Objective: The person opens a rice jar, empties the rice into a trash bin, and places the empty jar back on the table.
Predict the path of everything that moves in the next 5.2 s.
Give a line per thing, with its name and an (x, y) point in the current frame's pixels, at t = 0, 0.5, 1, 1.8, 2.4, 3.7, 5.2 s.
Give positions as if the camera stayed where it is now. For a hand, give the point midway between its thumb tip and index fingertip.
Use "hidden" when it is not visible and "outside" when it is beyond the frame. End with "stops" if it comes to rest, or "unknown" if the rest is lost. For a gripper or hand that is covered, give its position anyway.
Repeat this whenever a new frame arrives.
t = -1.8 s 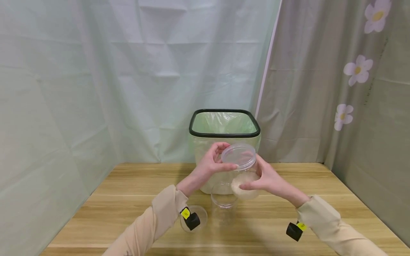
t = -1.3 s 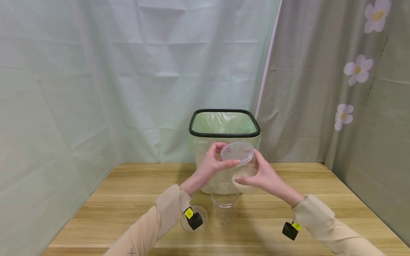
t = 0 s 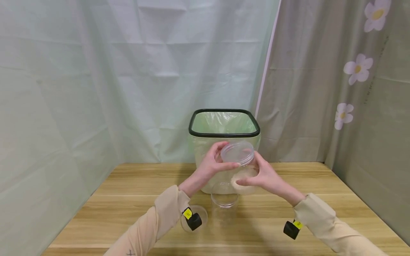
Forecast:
clear plastic jar with rice: (243, 171) (242, 170) (242, 167) (246, 167) (244, 169) (246, 166) (251, 165)
clear round jar lid: (237, 153) (237, 152) (237, 150) (241, 149) (240, 152) (242, 148) (218, 154)
left hand: (226, 153) (227, 153) (228, 152) (225, 151) (227, 152) (225, 149) (209, 155)
right hand: (234, 166) (234, 165) (235, 162) (238, 162) (236, 166) (238, 161) (243, 163)

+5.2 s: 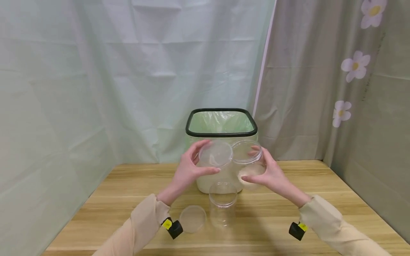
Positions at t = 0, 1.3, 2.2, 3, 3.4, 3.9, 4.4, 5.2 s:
clear plastic jar with rice: (249, 164) (261, 162) (266, 160) (271, 157) (276, 155) (276, 154) (277, 151) (278, 149)
clear round jar lid: (215, 154) (164, 194) (159, 206) (157, 214) stops
left hand: (206, 155) (156, 194) (152, 205) (147, 216) (147, 218) (152, 202) (160, 185) (172, 164)
right hand: (240, 163) (254, 161) (259, 159) (264, 156) (269, 154) (269, 152) (270, 149) (271, 147)

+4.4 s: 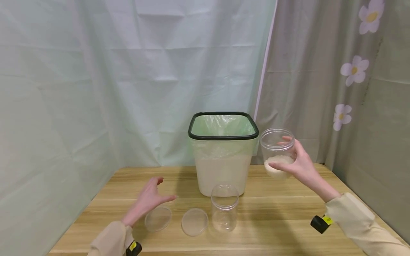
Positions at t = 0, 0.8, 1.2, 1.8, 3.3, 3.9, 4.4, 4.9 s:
clear plastic jar with rice: (278, 153) (279, 151) (281, 149) (283, 147) (282, 129) (277, 119) (265, 113) (258, 111)
left hand: (162, 188) (175, 166) (177, 150) (183, 129) (185, 122) stops
right hand: (271, 151) (272, 149) (275, 147) (276, 145) (275, 126) (269, 116) (260, 112) (253, 109)

